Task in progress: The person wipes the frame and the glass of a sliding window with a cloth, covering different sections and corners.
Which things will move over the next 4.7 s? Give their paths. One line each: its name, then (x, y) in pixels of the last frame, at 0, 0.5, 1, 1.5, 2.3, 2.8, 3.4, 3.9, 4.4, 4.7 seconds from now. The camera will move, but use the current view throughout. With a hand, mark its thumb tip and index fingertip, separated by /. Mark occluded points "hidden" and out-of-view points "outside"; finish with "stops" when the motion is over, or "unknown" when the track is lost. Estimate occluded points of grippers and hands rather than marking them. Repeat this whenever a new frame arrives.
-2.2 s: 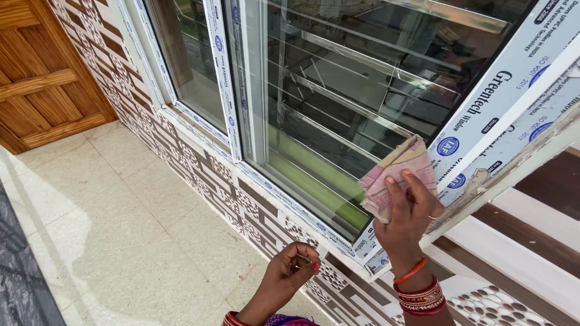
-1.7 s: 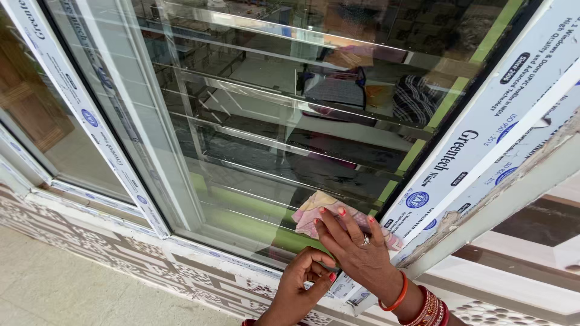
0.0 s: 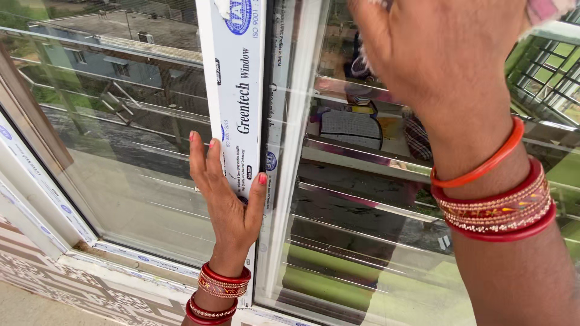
pink and beige cloth: (453, 14) (326, 224) outside outside outside outside (322, 230) (297, 232) (396, 230) (424, 267)
left hand: (261, 173)/(215, 137) (268, 189)/(242, 154) (296, 163)/(261, 123) (284, 147)/(253, 114) (330, 183)/(322, 148) (401, 212)/(390, 170) (320, 264)/(288, 231) (308, 260)/(276, 235) (396, 296)/(383, 249) (427, 312)/(442, 290)
right hand: (370, 21)/(384, 20) (304, 241)/(284, 220) (379, 29)/outside unknown

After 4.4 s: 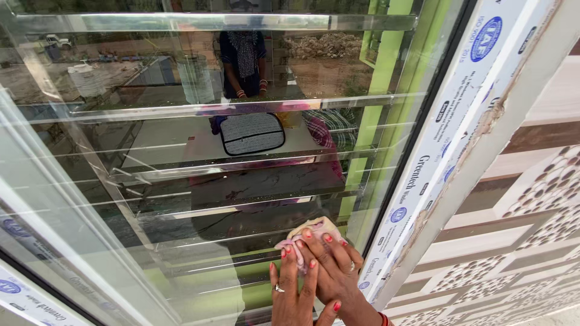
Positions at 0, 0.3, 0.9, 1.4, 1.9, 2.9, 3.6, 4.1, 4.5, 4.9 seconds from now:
pink and beige cloth: (310, 240) (347, 260) (423, 101) (415, 217) (471, 144) (252, 300) (422, 262) (404, 276) (273, 318) outside
left hand: (332, 302)/(305, 263) (364, 299)/(366, 276) (468, 197)/(448, 139) (444, 244)/(444, 228) (404, 249)/(365, 214) outside/(225, 316) outside/(417, 282) outside/(403, 296) outside outside
right hand: (299, 267)/(298, 248) (341, 273)/(348, 252) (386, 135)/(405, 92) (409, 203)/(422, 183) (445, 156)/(470, 108) (239, 324)/(217, 306) (387, 279)/(404, 256) (359, 302)/(369, 278) outside/(275, 319) outside

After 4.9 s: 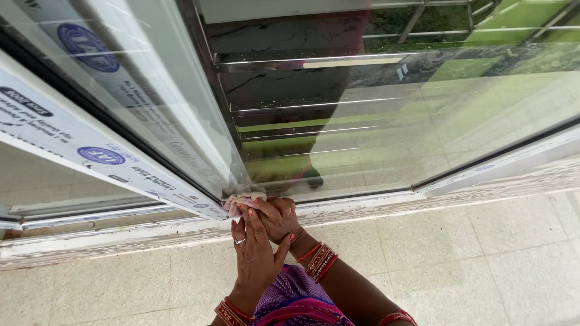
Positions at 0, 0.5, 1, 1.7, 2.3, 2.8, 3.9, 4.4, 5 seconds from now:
pink and beige cloth: (245, 203) (338, 186) (376, 184) (274, 191) (426, 88) (413, 129) (427, 112) hidden outside
left hand: (291, 237)/(250, 210) (353, 233)/(342, 194) (382, 229)/(384, 190) (289, 233)/(273, 199) (355, 240)/(337, 187) (410, 227)/(404, 177) (343, 212)/(360, 186) (229, 227)/(187, 170) outside
right hand: (247, 216)/(243, 202) (323, 202)/(336, 189) (348, 196)/(363, 180) (268, 199)/(283, 186) (383, 116)/(451, 86) (407, 161)/(424, 124) (382, 130)/(443, 101) unknown

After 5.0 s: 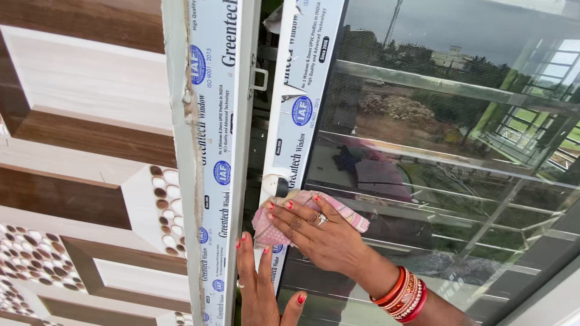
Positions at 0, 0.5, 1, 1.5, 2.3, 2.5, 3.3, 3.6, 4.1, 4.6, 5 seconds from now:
pink and beige cloth: (306, 217) (324, 67) (305, 200) (326, 183) (446, 234) (310, 271) (474, 311) outside (333, 306) (299, 323) outside
left hand: (303, 295)/(266, 249) (258, 292)/(239, 247) (290, 298)/(267, 257) (314, 301)/(297, 261) (318, 293)/(292, 256) (312, 311)/(287, 275) outside outside outside outside outside
right hand: (296, 243)/(278, 218) (311, 83)/(297, 65) (296, 220)/(285, 203) (328, 195)/(327, 175) (425, 251)/(437, 232) (302, 284)/(295, 267) (465, 325)/(483, 307) outside/(476, 318) (326, 322)/(337, 301) outside/(303, 313) outside

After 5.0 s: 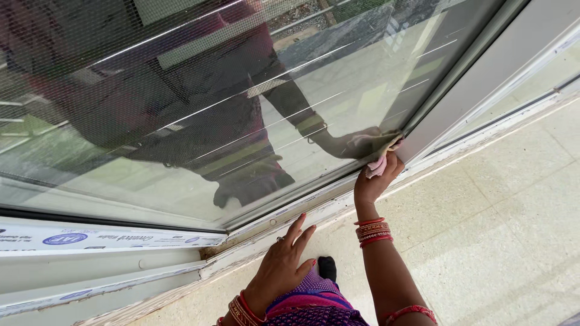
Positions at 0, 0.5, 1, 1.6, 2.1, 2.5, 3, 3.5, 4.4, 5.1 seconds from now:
pink and beige cloth: (382, 157) (327, 179) (209, 224) (125, 240) hidden hidden hidden (196, 276) (392, 225) outside
left hand: (314, 262)/(312, 225) (292, 280)/(289, 247) outside/(203, 290) outside/(171, 324) outside outside outside outside (368, 323)/(365, 304) (403, 289)/(405, 272)
right hand: (370, 162)/(388, 147) (314, 194)/(326, 177) (209, 231)/(206, 221) (125, 249)/(116, 229) unknown

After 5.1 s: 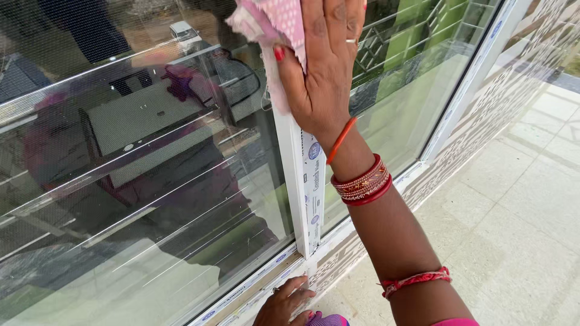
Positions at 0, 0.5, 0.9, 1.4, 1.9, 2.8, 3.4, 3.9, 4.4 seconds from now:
pink and beige cloth: (276, 32) (290, 184) (350, 20) (392, 74) (313, 182) (285, 242) (353, 198) (295, 268) outside
left hand: (309, 313)/(311, 297) (301, 282)/(302, 264) (328, 244)/(328, 232) (270, 218)/(233, 204) (272, 253)/(252, 241) (277, 292)/(270, 272) outside/(305, 311) outside outside
right hand: (287, 60)/(307, 3) (290, 196)/(293, 169) (348, 48)/(359, 4) (382, 101)/(396, 71) (313, 186)/(309, 173) (294, 245)/(283, 242) (351, 203)/(356, 185) (292, 274)/(291, 252) outside

